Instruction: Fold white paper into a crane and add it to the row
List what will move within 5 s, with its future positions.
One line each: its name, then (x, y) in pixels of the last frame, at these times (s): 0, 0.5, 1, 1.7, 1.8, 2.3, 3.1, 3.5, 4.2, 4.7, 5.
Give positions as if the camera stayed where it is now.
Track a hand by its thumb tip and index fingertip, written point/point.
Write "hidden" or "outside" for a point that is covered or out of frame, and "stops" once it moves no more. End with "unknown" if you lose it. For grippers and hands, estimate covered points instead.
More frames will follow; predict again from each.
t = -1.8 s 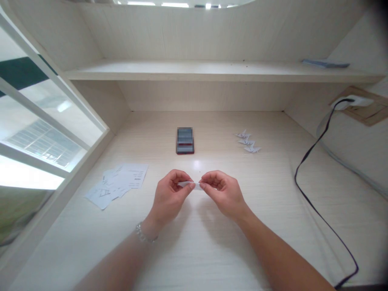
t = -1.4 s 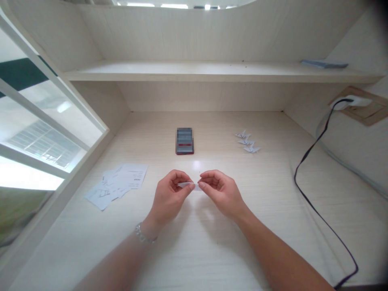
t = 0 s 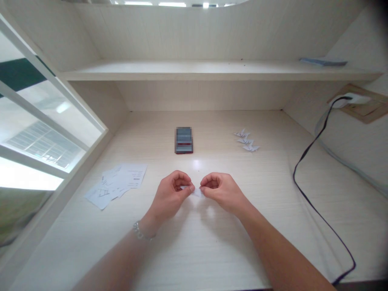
small folded white origami paper: (196, 192) (196, 188) (198, 199) (198, 192) (198, 191) (197, 191) (195, 177) stops
left hand: (194, 188)/(191, 183) (193, 184)/(192, 179) (193, 196)/(196, 202) (198, 190)/(200, 194) (196, 190)/(198, 194) (193, 186)/(195, 190) (192, 181)/(192, 178) stops
right hand: (203, 190)/(201, 188) (201, 186)/(198, 188) (205, 193)/(202, 198) (203, 191)/(200, 194) (205, 190)/(202, 195) (200, 188)/(199, 194) (200, 179)/(198, 179) stops

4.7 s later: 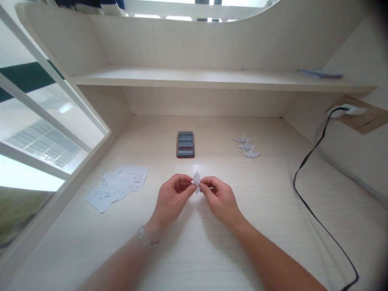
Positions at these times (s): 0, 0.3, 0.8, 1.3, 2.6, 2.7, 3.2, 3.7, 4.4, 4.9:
left hand: (196, 187)/(194, 184) (196, 186)/(195, 185) (196, 187)/(196, 185) (196, 186)/(197, 183) (195, 188)/(202, 182) (195, 188)/(204, 182) (198, 187)/(198, 181) (198, 186)/(201, 184) (198, 185)/(199, 187) (200, 187)/(201, 190)

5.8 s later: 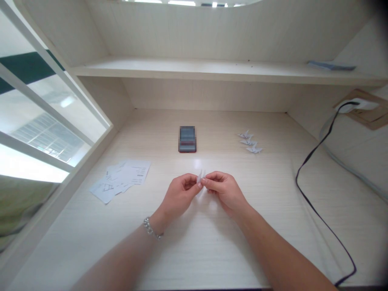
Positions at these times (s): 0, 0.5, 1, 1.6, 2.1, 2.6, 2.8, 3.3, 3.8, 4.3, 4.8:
left hand: (204, 184)/(204, 186) (206, 185)/(206, 187) (206, 188)/(205, 190) (207, 189)/(204, 193) (208, 190)/(205, 193) (207, 190)/(204, 193) (207, 190)/(204, 194) (203, 189)/(203, 192) (196, 187)/(199, 189) stops
right hand: (203, 182)/(205, 181) (204, 180)/(204, 179) (206, 179)/(206, 178) (206, 178)/(208, 178) (208, 178)/(209, 177) (205, 181)/(209, 177) (206, 181)/(210, 176) (207, 183)/(207, 178) (213, 182)/(207, 184) (218, 178)/(213, 181) (210, 183)/(209, 183)

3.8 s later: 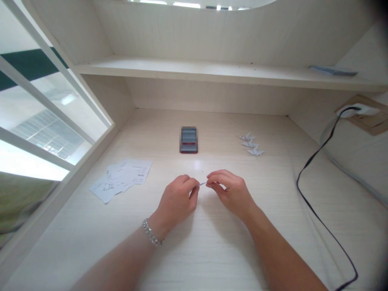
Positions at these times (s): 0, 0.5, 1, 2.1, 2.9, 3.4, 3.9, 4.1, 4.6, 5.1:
left hand: (197, 188)/(200, 190) (196, 187)/(198, 190) (196, 188)/(200, 189) (200, 191)/(202, 193) (205, 191)/(203, 194) (201, 183)/(198, 173) (202, 184)/(199, 176) (201, 183)/(196, 172) (202, 186)/(198, 180) (202, 187)/(199, 183)
right hand: (214, 184)/(208, 186) (220, 180)/(214, 183) (211, 185)/(210, 184) (212, 186)/(210, 187) (205, 181)/(206, 186) (203, 184)/(202, 188) (202, 183)/(202, 185) (203, 180)/(203, 184) (204, 183)/(206, 179) (205, 188)/(206, 182)

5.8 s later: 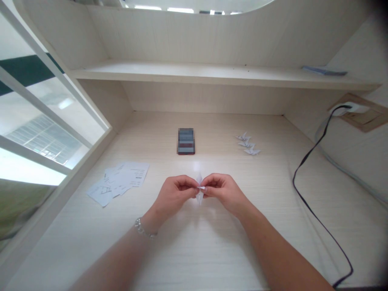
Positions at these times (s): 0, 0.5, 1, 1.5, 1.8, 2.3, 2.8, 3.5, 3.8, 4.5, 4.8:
small folded white origami paper: (200, 188) (201, 188) (200, 187) (199, 188) (199, 188) (199, 187) (198, 186) (198, 185) (198, 183) (196, 178) (196, 178)
left hand: (199, 190)/(201, 189) (199, 189)/(202, 186) (199, 188)/(199, 185) (199, 188)/(199, 185) (198, 188)/(200, 186) (199, 187)/(197, 184) (197, 187)/(193, 182) (198, 186)/(192, 182) (197, 184)/(190, 180) (195, 181)/(189, 176) (196, 181)/(191, 176)
right hand: (202, 191)/(201, 187) (202, 189)/(205, 185) (201, 189)/(205, 186) (200, 189)/(205, 185) (200, 190)/(205, 186) (200, 189)/(205, 184) (199, 188)/(209, 182) (200, 185)/(206, 181) (201, 184)/(205, 178) (202, 181)/(201, 180) (202, 182)/(198, 180)

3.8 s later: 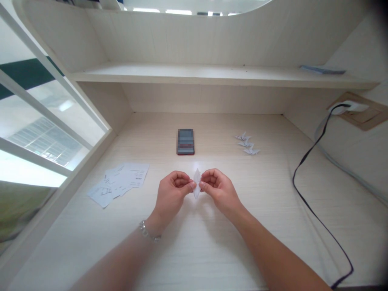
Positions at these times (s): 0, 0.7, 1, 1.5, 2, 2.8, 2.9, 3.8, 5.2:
small folded white origami paper: (197, 184) (196, 179) (196, 178) (195, 176) (197, 180) (200, 185) (199, 185) (199, 192) (197, 193)
left hand: (196, 185)/(190, 181) (194, 182)/(188, 176) (195, 182)/(190, 177) (199, 184)/(193, 177) (196, 182)/(195, 180) (199, 189)/(198, 185) (200, 190)/(198, 185) (196, 189)/(198, 187) (197, 187)/(197, 183)
right hand: (200, 185)/(204, 179) (201, 181)/(201, 180) (201, 182)/(197, 181) (200, 180)/(197, 181) (200, 180)/(197, 183) (201, 188)/(202, 185) stops

